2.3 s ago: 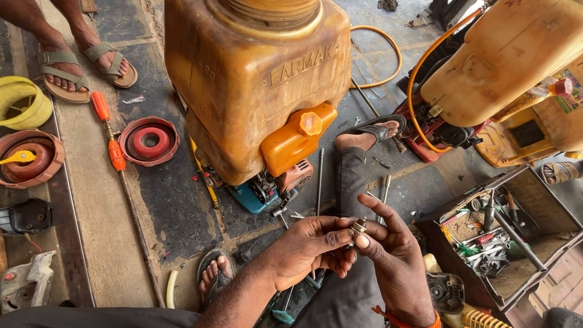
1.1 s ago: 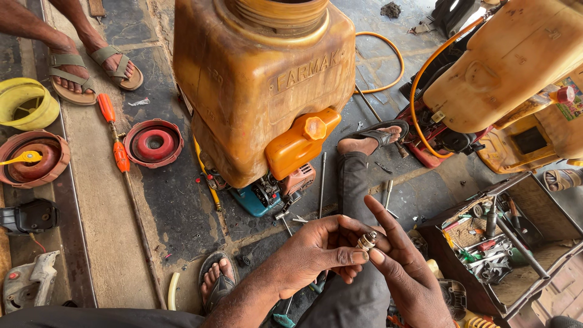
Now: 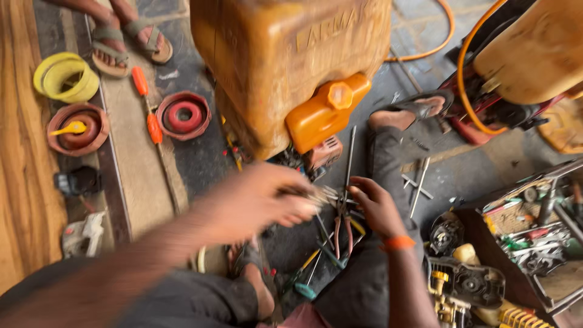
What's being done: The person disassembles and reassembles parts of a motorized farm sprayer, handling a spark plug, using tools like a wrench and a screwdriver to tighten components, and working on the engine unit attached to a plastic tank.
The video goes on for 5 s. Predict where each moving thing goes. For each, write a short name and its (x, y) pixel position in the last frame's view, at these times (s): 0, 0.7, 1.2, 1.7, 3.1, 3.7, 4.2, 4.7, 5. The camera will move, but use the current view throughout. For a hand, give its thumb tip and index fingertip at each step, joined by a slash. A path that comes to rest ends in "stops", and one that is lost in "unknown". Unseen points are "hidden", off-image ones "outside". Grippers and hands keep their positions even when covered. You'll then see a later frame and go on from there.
spark plug: (319, 196) (353, 170) (420, 189) (415, 177) (430, 164) (425, 200) (429, 204) (369, 214) (336, 219)
T-shaped socket wrench: hidden (356, 205) (580, 212) (477, 196) (553, 180) (486, 138) (495, 137) (475, 151) (356, 190)
left hand: (311, 205)/(316, 204) (340, 185)/(340, 189) (413, 202)/(399, 197) (406, 195)/(391, 184) (421, 179)/(407, 171) (427, 198)/(443, 225) (428, 197)/(449, 225) unknown
right hand: (350, 184)/(347, 174) (363, 206)/(351, 211) (544, 264)/(522, 237) (474, 247)/(462, 232) (514, 242)/(494, 226) (440, 209)/(418, 190) (440, 212)/(424, 194) (451, 199)/(416, 192) (348, 198)/(343, 203)

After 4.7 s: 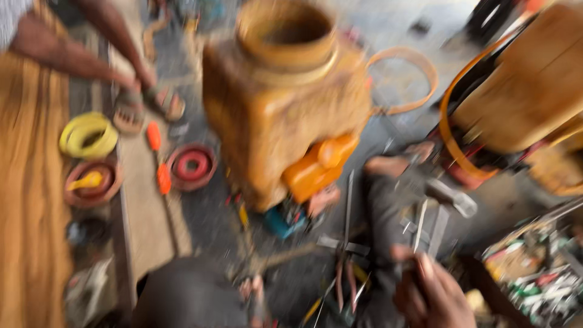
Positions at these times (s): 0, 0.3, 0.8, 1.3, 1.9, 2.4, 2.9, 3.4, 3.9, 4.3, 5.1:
spark plug: (340, 282) (309, 288) (274, 223) (289, 212) hidden hidden hidden hidden hidden hidden hidden
T-shaped socket wrench: (444, 214) (346, 244) hidden hidden (319, 249) stops
right hand: (424, 263)/(392, 254) (336, 253)/(332, 258) (303, 243)/(310, 226) (300, 252)/(300, 244) (305, 265)/(308, 260) (305, 266)/(308, 263) (304, 268)/(308, 265) (304, 269)/(309, 265) (306, 273)/(311, 267) stops

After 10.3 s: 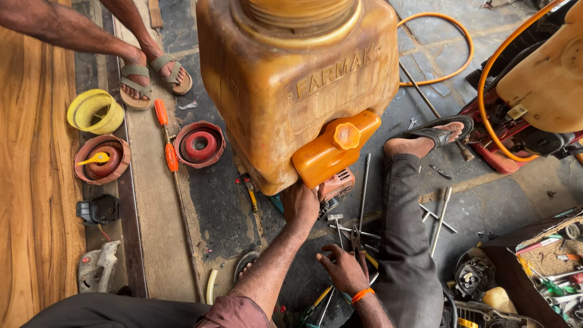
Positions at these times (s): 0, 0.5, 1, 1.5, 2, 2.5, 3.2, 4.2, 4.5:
T-shaped socket wrench: (338, 226) (338, 226) (338, 226) (338, 226) (337, 226) (344, 228) (326, 188) (335, 192) (334, 191)
left hand: (314, 186)/(308, 177) (314, 183)/(309, 173) (314, 182)/(311, 173) (314, 184)/(309, 178) (315, 185)/(310, 168) (314, 190)/(308, 186) (310, 187)/(302, 185) (320, 185)/(297, 166) (331, 188)/(284, 165)
right hand: (318, 256)/(326, 251) (316, 257)/(323, 251) (316, 256)/(323, 252) (318, 256)/(325, 251) (331, 245)/(345, 243) (345, 235)/(347, 238) (343, 198)/(345, 195) (347, 198)/(364, 208) (345, 196)/(361, 206)

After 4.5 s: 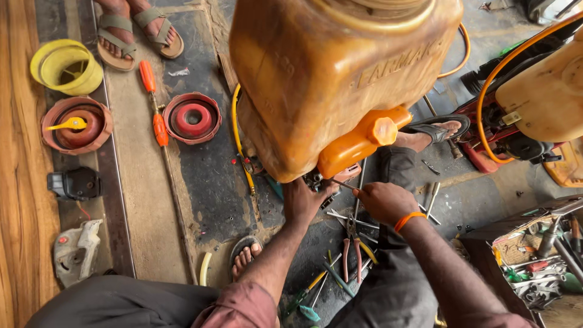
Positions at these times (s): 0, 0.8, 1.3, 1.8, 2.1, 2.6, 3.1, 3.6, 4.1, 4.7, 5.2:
T-shaped socket wrench: (342, 184) (335, 196) (336, 197) (364, 199) (324, 222) (324, 222) (324, 222) (324, 222) (324, 222) (324, 222) hidden
left hand: (343, 184)/(294, 154) (337, 188)/(300, 160) (342, 180)/(306, 152) (272, 182)/(262, 190) (206, 198)/(186, 191) (208, 316)/(256, 324) outside/(94, 314) (250, 199)/(228, 204) (314, 185)/(307, 172) (311, 179)/(313, 169) (307, 183)/(315, 165)
right hand: (353, 191)/(365, 201) (344, 208)/(353, 223) (342, 204)/(348, 211) (359, 214)/(349, 230) (320, 233)/(335, 238) (278, 206)/(280, 203) (231, 223)/(230, 215) (264, 237)/(265, 235) (343, 230)/(338, 227) (330, 187)/(331, 181) (328, 183)/(330, 177)

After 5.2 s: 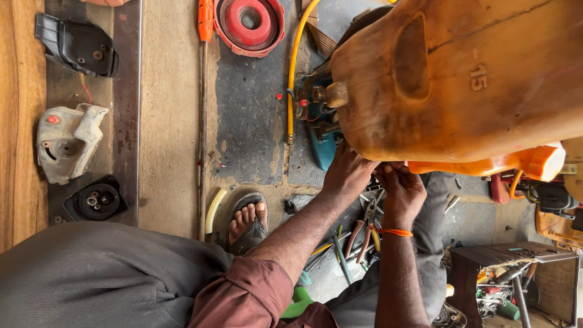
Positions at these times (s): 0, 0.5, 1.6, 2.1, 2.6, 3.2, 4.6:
left hand: (367, 158)/(388, 144) (370, 158)/(388, 146) (379, 161)/(382, 155) (377, 161)/(382, 155) (385, 164)/(383, 158) (386, 160)/(382, 149) (382, 166)/(377, 150)

